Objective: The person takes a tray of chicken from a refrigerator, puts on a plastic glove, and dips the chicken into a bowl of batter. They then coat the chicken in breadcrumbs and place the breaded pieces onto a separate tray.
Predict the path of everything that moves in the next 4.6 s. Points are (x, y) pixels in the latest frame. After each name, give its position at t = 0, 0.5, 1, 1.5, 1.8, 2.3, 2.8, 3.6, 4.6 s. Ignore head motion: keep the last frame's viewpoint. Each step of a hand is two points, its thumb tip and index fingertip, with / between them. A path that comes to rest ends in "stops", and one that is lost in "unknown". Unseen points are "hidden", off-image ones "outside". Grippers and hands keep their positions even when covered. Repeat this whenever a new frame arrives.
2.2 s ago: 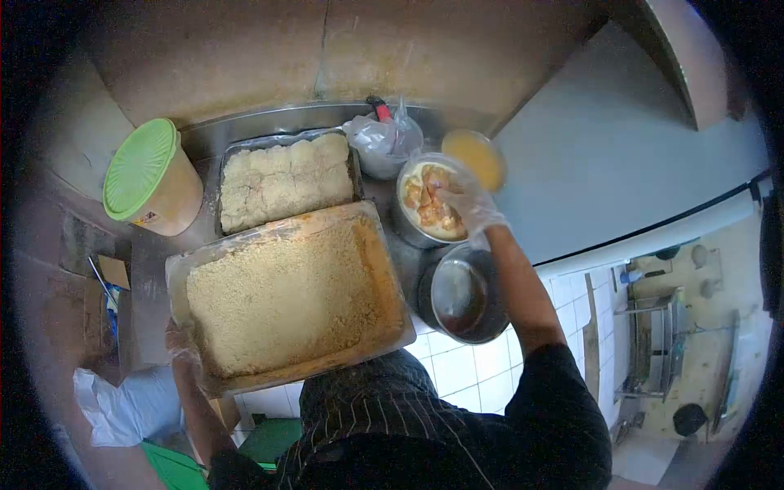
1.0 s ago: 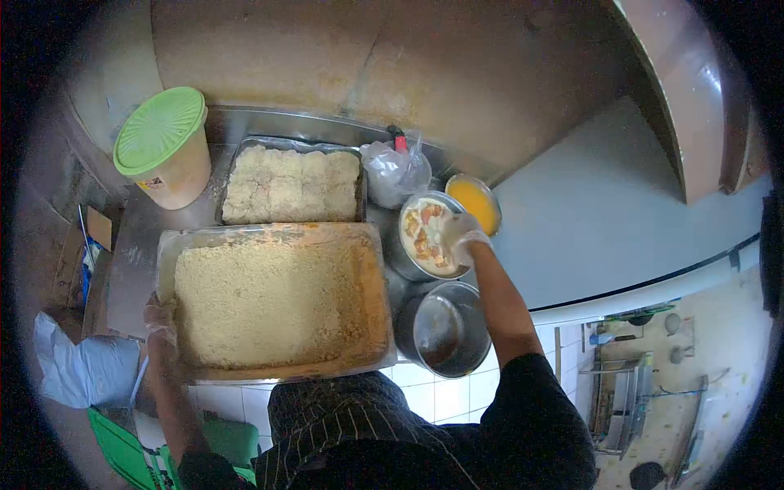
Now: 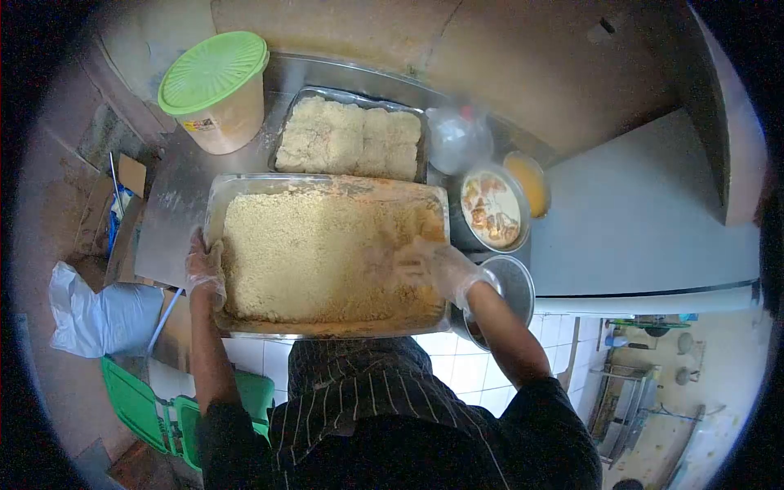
boneless chicken piece: (392, 262) (379, 259) (379, 255) (378, 251) (378, 248) (402, 241) hidden hidden (373, 249)
left hand: (217, 243)/(200, 231) (308, 260)/(290, 245) (382, 251)/(364, 238) (410, 247)/(398, 228) (393, 264)/(392, 246) (400, 263)/(410, 226) (353, 270)/(347, 263) (394, 258)/(389, 227) (376, 263)/(383, 235)
right hand: (430, 235)/(409, 246) (524, 282)/(501, 275) (506, 280)/(490, 282) (488, 293)/(479, 284) (498, 286)/(488, 278) (496, 286)/(489, 278) (492, 290)/(484, 282) (496, 286)/(489, 279) (480, 305)/(481, 288)

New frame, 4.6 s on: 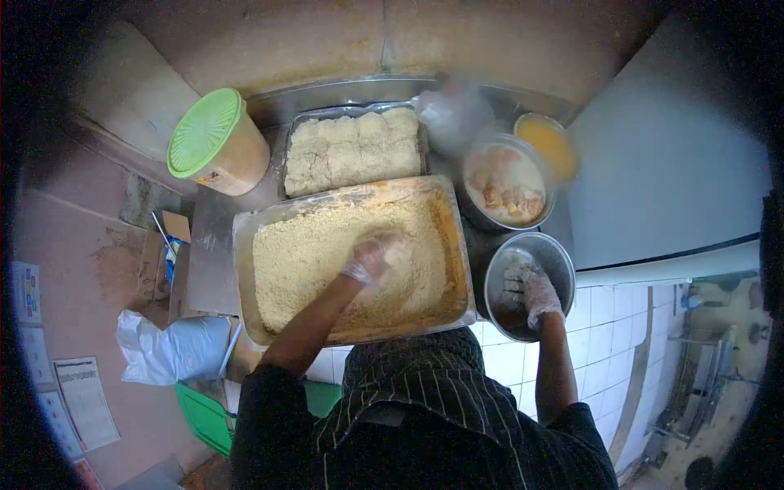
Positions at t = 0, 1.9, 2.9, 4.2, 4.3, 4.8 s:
boneless chicken piece: hidden hidden hidden (522, 192) (524, 192) (453, 197)
left hand: (395, 264)/(397, 235) (284, 204)/(272, 186) (250, 272)/(240, 274) (249, 273)/(241, 271) stops
right hand: (516, 290)/(515, 271) (554, 245)/(527, 246) (539, 187)/(539, 183) (524, 196)/(520, 192) (528, 195)/(525, 188) (442, 193)/(432, 175)

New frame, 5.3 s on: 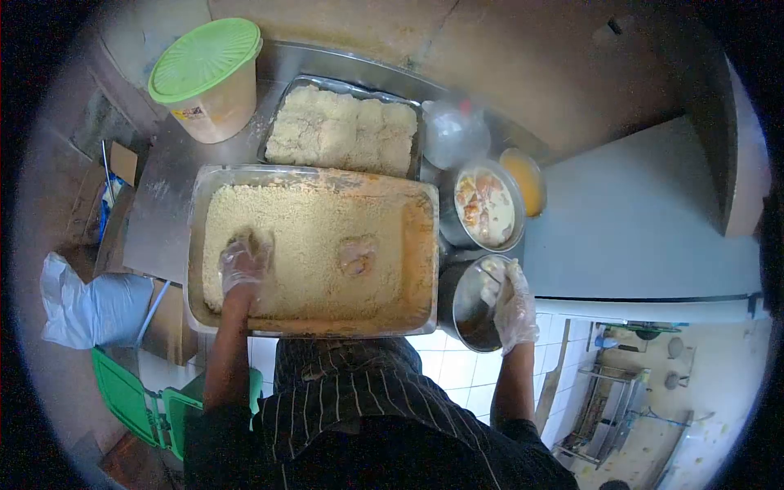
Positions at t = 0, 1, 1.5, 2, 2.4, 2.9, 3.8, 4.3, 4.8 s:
boneless chicken piece: (356, 256) (371, 254) (378, 254) hidden hidden hidden (349, 227) (352, 127) (364, 113)
left hand: (258, 247)/(247, 234) (383, 249)/(378, 227) (382, 266)/(389, 242) (331, 281)/(326, 255) (300, 226)/(308, 228) (386, 261)/(380, 226) (371, 239)/(361, 215) (371, 110)/(363, 114) (388, 85)/(386, 95)
right hand: (515, 267)/(495, 262) (474, 296)/(474, 283) (473, 291)/(470, 283) (470, 291)/(469, 283) (470, 291)/(467, 281) (471, 296)/(468, 282) (470, 289)/(469, 282) (474, 313)/(472, 281) (478, 300)/(474, 281)

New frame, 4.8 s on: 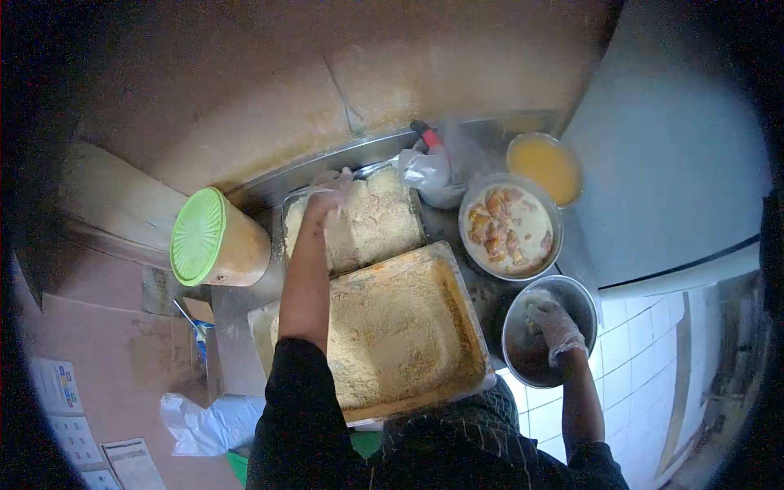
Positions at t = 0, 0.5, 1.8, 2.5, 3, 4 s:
boneless chicken piece: hidden hidden (528, 222) (487, 237) (396, 327) hidden
left hand: (346, 171)/(351, 180) (286, 305)/(277, 291) (278, 352)/(267, 349) (271, 357)/(266, 356) (320, 352)/(303, 341) (423, 321)/(408, 296)
right hand: (540, 329)/(529, 311) (593, 285)/(556, 294) (530, 231)/(528, 224) (434, 278)/(448, 266) (502, 319)/(503, 311) (537, 319)/(534, 311)

